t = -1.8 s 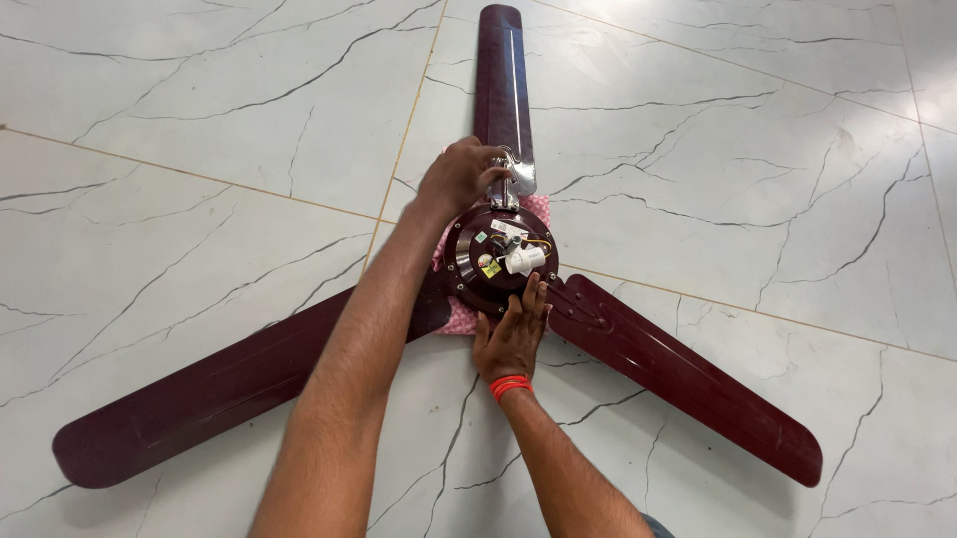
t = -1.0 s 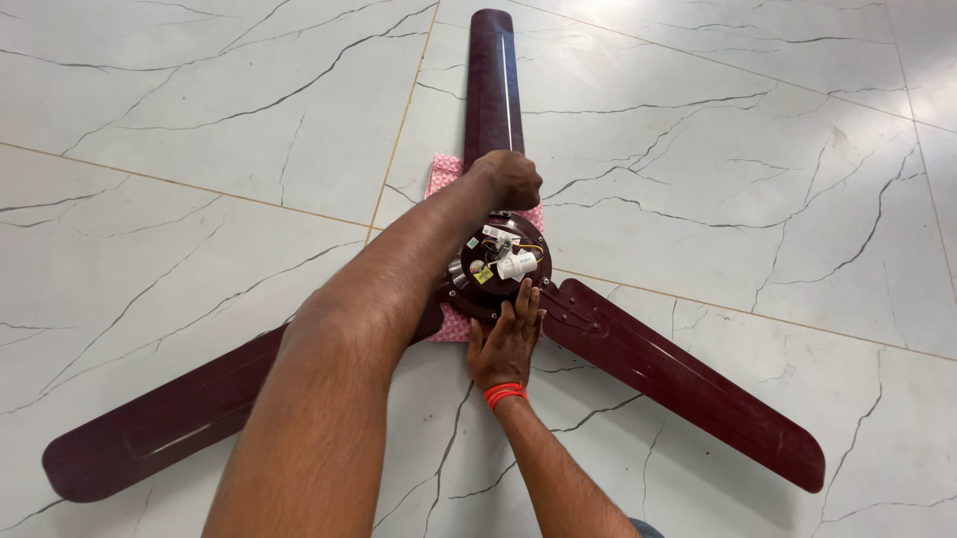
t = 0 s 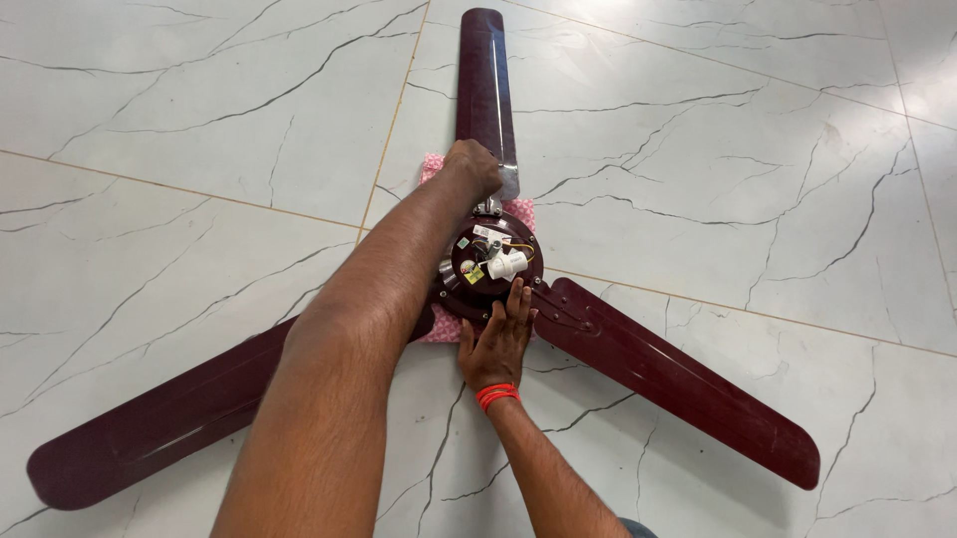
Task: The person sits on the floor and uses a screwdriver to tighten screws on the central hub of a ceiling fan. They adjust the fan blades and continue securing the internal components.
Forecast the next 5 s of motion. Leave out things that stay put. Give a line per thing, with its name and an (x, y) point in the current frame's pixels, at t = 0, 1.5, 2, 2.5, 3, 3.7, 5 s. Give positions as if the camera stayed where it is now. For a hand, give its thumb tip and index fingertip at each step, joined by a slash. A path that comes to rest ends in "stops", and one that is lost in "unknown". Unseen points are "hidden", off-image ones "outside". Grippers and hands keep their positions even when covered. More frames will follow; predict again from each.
maroon three-blade ceiling fan: (489, 263) (489, 264) (485, 268) (483, 276) (485, 272) (483, 277) (491, 284)
screwdriver: (492, 202) (515, 308) (544, 273) (550, 265) (548, 269) (554, 245) (561, 263)
left hand: (466, 207)/(472, 193) (505, 288)/(504, 283) (446, 230)/(444, 230) (443, 239)/(442, 234) (488, 330)/(456, 282) (477, 255)/(446, 207) (460, 195)/(449, 202)
right hand: (467, 323)/(495, 299) (504, 311)/(502, 290) (538, 284)/(541, 269) (546, 276)/(545, 280) (544, 274)/(547, 264) (562, 259)/(545, 257) (560, 260)/(564, 255)

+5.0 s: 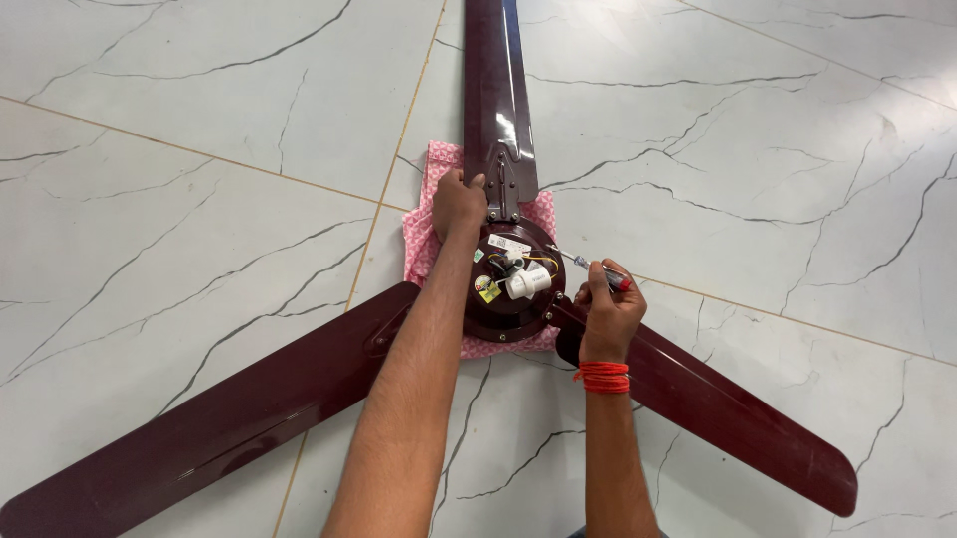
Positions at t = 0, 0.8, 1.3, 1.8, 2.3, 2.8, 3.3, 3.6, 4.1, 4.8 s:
screwdriver: (594, 269) (551, 198) (542, 189) (542, 184) (530, 181) (521, 203) (523, 199) (520, 199) (516, 198) (510, 198)
right hand: (595, 267)/(597, 260) (535, 199)/(552, 179) (531, 195)/(546, 163) (531, 194)/(540, 159) (514, 186)/(536, 178) (537, 191)/(542, 200) (533, 200)/(537, 195) (536, 197)/(552, 203) (527, 209)/(556, 222) (521, 201)/(529, 203)

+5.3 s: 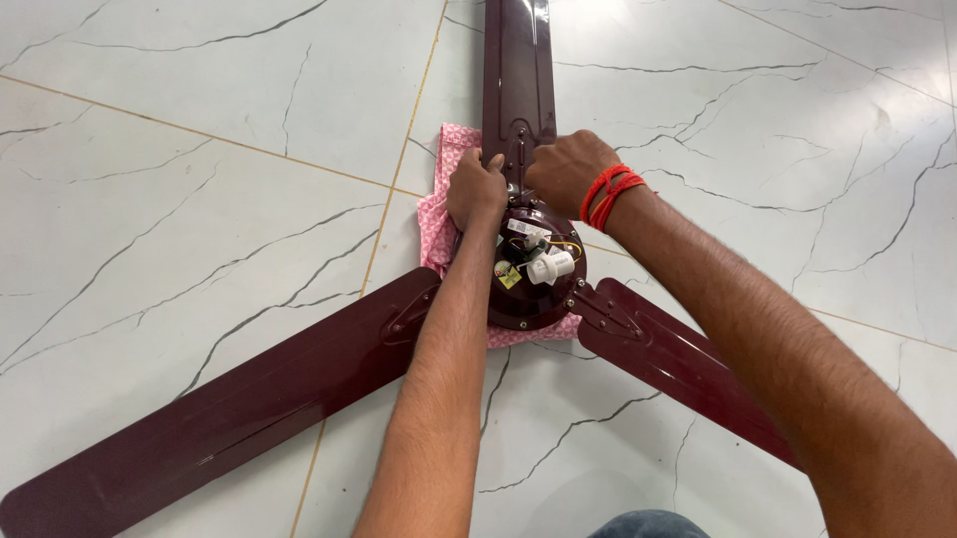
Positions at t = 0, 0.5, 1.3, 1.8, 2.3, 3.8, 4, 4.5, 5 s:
right hand: (548, 183)/(568, 192) (532, 189)/(543, 188) (529, 208)/(548, 196) (529, 198)/(544, 193) (540, 199)/(541, 190) (544, 182)/(560, 187) (538, 193)/(553, 190) (530, 199)/(528, 185) (533, 193)/(543, 193)

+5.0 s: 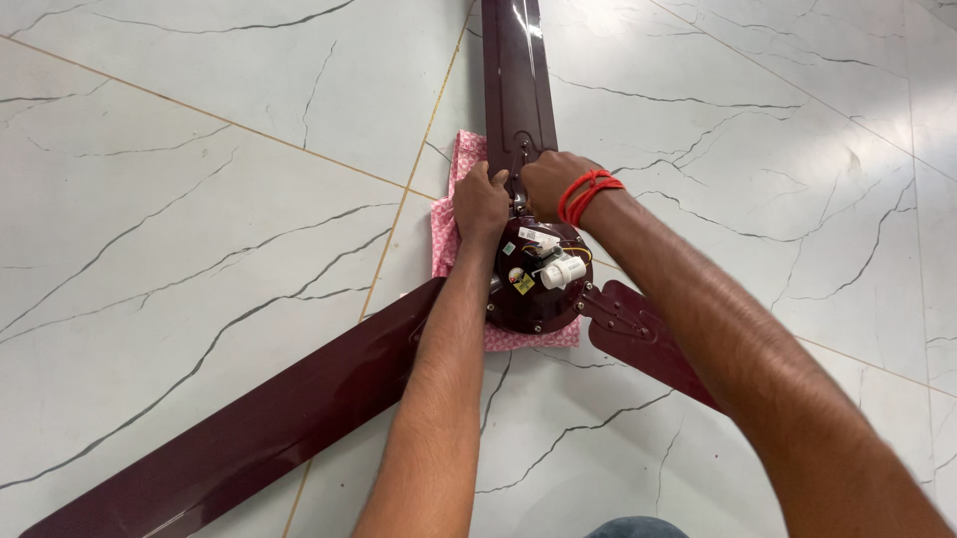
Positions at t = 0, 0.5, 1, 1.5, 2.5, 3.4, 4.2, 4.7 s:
screwdriver: hidden hidden hidden hidden (543, 207) (536, 198) (552, 218) (563, 195)
left hand: (504, 170)/(485, 167) (503, 172)/(483, 166) (499, 178)/(478, 175) (523, 300)/(495, 250) (504, 339)/(492, 249) (503, 338)/(491, 245) (502, 336)/(493, 241) (492, 330)/(498, 242)
right hand: (540, 201)/(549, 202) (538, 198)/(549, 203) (533, 206)/(542, 214) (521, 201)/(525, 209) (559, 215)/(569, 216) (555, 215)/(562, 213) (549, 210)/(554, 226) (567, 194)/(581, 209)

